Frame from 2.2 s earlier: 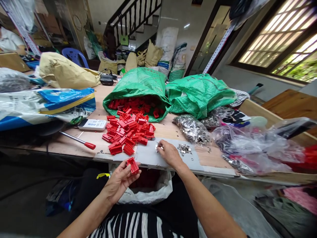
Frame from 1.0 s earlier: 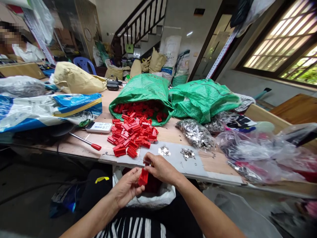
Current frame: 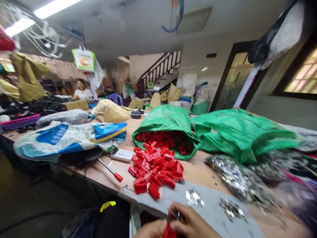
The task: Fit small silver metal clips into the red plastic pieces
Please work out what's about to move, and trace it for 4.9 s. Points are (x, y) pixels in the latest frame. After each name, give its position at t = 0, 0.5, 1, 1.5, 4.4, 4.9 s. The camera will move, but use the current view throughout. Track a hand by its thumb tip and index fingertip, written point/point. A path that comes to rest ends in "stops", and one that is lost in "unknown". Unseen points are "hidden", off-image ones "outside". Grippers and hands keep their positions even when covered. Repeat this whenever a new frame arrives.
red plastic piece: (165, 229) (164, 226) (167, 224) (166, 222) hidden hidden
small thin screwdriver: (177, 216) (180, 224) (183, 231) (211, 229) hidden hidden
right hand: (172, 225)/(172, 222) (176, 233)/(171, 221) (177, 236)/(174, 231) (202, 230)/(200, 225) unknown

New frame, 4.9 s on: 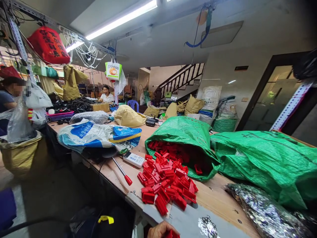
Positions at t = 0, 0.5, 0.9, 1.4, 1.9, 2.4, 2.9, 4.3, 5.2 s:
red plastic piece: hidden (171, 228) (173, 228) (175, 231) (177, 236) outside (179, 232) (179, 231) (180, 233)
small silver metal clip: hidden (187, 234) outside hidden hidden hidden outside outside outside

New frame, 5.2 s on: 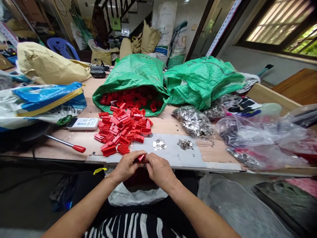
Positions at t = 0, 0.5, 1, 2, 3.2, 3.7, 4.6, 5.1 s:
red plastic piece: (141, 158) (133, 167) (135, 170) (136, 181) hidden hidden hidden hidden
red plastic piece: (123, 149) (123, 149) (123, 149) (123, 149) (126, 174) (129, 174) (130, 164) (132, 164)
small thin screwdriver: (150, 162) (150, 163) (148, 164) (146, 167) hidden (170, 155) hidden hidden
left hand: (141, 163)/(147, 154) (135, 165)/(132, 165) (132, 163)/(136, 165) (137, 174)/(135, 172) (128, 175)/(127, 165) (129, 176)/(127, 164) (126, 165)/(128, 153) (128, 164)/(130, 154)
right hand: (148, 163)/(144, 162) (150, 169)/(145, 161) (142, 174)/(136, 165) (142, 175)/(141, 162) (130, 193)/(122, 192) (168, 157)/(165, 157) (156, 145)/(156, 144) (159, 144)/(157, 144)

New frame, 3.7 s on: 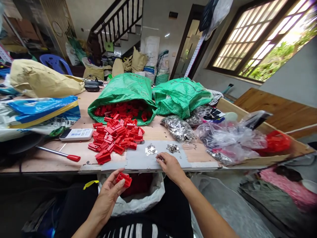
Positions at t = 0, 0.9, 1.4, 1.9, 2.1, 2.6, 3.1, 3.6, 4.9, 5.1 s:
red plastic piece: (124, 179) (125, 169) (126, 169) (128, 172) (129, 169) (130, 171) (131, 170) (138, 167) (133, 164) (135, 164)
small thin screwdriver: (160, 158) hidden hidden (159, 148) (151, 157) (142, 166) (145, 161) (151, 164) (162, 156) (163, 155)
left hand: (124, 179)/(122, 169) (121, 168)/(123, 158) (124, 167)/(125, 158) (132, 172)/(128, 164) (134, 172)/(129, 165) (134, 174)/(132, 166) (135, 175)/(132, 165) (142, 172)/(141, 162) (136, 167)/(132, 159) (136, 167)/(134, 159)
right hand: (158, 160)/(156, 160) (148, 150)/(148, 150) (150, 149)/(149, 149) (154, 148)/(154, 149) (144, 158)/(145, 158) (137, 167)/(135, 164) (140, 164)/(139, 164) (144, 166)/(146, 168) (165, 156)/(164, 156) (159, 155)/(158, 156)

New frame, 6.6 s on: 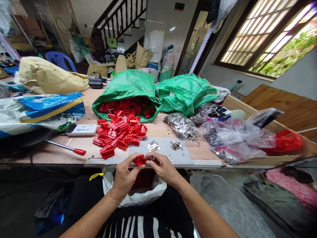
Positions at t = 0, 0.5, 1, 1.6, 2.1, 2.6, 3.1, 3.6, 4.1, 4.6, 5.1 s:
red plastic piece: (140, 160) (140, 160) (140, 162) (139, 162) (142, 166) (139, 168) (137, 164) (137, 162) (137, 160) (140, 161) (138, 156)
small thin screwdriver: (151, 159) (151, 163) (152, 162) (158, 157) (152, 159) (158, 162) (157, 156) (153, 157) (148, 158) (150, 161) (151, 159)
left hand: (143, 164)/(142, 155) (143, 166)/(143, 154) (143, 166)/(142, 156) (141, 167)/(139, 157) (143, 169)/(143, 159) (141, 172)/(141, 163) (139, 168)/(138, 159) (139, 165)/(137, 156) (138, 161)/(138, 150) (139, 163)/(140, 152) (140, 161)/(143, 152)
right hand: (147, 161)/(144, 160) (147, 165)/(146, 166) (148, 163)/(148, 165) (150, 160)/(149, 161) (145, 163)/(150, 163) (154, 165)/(154, 162) (157, 158)/(154, 156) (154, 156)/(152, 156) (145, 161)/(145, 163) (144, 167)/(144, 163) (149, 161)/(145, 158)

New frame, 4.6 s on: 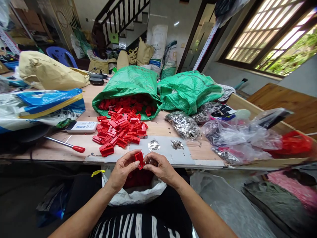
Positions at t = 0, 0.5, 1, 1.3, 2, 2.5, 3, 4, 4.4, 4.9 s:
red plastic piece: (140, 160) (138, 155) (139, 156) (139, 155) (139, 156) (140, 155) (134, 160) (136, 162) (137, 162) (134, 169)
small silver metal clip: (145, 162) (144, 161) (144, 159) (144, 159) hidden hidden (141, 161) hidden hidden (140, 168)
left hand: (139, 162)/(140, 151) (140, 160)/(143, 151) (141, 159)/(144, 151) (140, 159)/(144, 153) (141, 160)/(144, 154) (139, 159)/(145, 152) (133, 157)/(132, 159) (133, 157)/(135, 156) (134, 158)/(136, 157) (133, 166)/(130, 171)
right hand: (144, 166)/(144, 162) (150, 160)/(145, 157) (149, 161)/(145, 160) (148, 161)/(145, 161) (147, 161)/(145, 161) (146, 160)/(143, 160) (146, 163)/(141, 154) (142, 163)/(138, 159) (143, 158)/(138, 160) (136, 172)/(135, 164)

